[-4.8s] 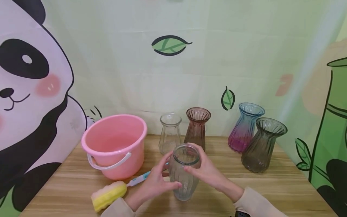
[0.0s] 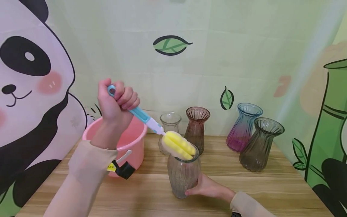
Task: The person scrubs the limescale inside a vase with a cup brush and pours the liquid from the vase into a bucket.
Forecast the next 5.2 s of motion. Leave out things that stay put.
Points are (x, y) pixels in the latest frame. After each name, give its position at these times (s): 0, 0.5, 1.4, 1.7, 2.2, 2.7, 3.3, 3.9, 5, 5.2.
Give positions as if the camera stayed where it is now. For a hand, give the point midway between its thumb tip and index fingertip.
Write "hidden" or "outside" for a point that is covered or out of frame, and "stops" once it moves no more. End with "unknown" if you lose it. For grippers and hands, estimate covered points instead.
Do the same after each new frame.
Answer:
yellow sponge cup brush with blue handle: (155, 126) (181, 141) (184, 162) (184, 162) (185, 148) (185, 158) (183, 164) (184, 158) (184, 164) (183, 163)
left hand: (119, 91) (171, 102) (186, 130) (186, 129) (184, 108) (186, 125) (184, 133) (186, 124) (186, 131) (183, 131)
right hand: (181, 175) (181, 175) (184, 174) (184, 172) stops

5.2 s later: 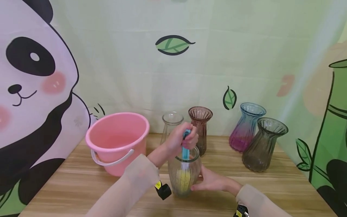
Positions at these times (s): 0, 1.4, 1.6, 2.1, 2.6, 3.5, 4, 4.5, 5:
yellow sponge cup brush with blue handle: (185, 163) (187, 155) (186, 160) (184, 164) (185, 160) (187, 157) (184, 161) (187, 149) (188, 151)
left hand: (186, 131) (188, 119) (188, 126) (186, 131) (187, 127) (188, 123) (185, 127) (189, 108) (189, 111)
right hand: (186, 169) (185, 171) (185, 170) (185, 172) (185, 173) (185, 174) stops

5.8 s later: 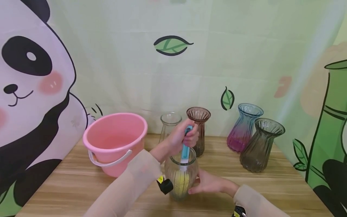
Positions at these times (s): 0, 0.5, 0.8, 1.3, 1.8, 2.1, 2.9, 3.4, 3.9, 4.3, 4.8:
yellow sponge cup brush with blue handle: (184, 162) (185, 154) (184, 147) (183, 164) (182, 163) (184, 159) (164, 132) (151, 134) (123, 134) (126, 148) (126, 170)
left hand: (188, 128) (186, 114) (184, 105) (183, 129) (183, 130) (184, 123) (136, 93) (107, 106) (63, 115) (102, 107) (157, 131)

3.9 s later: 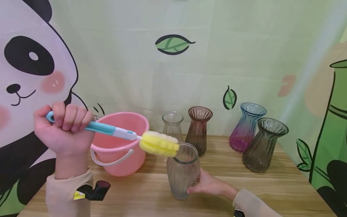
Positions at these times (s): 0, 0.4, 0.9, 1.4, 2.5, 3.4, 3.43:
yellow sponge cup brush with blue handle: (124, 134) (127, 147) (127, 169) (133, 174) (131, 184) stops
left hand: (65, 114) (104, 106) (158, 131) (166, 139) (165, 158) (163, 137) (160, 136)

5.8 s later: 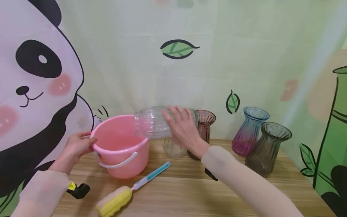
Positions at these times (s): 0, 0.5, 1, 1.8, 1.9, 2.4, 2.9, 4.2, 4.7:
clear ribbed oval glass vase: (164, 122) (163, 112) (166, 115) (168, 124) (167, 128) (180, 151) (192, 157) (226, 149) (224, 142)
right hand: (164, 122) (162, 113) (167, 113) (173, 128) (172, 131) (182, 151) (191, 156) (224, 149) (222, 141)

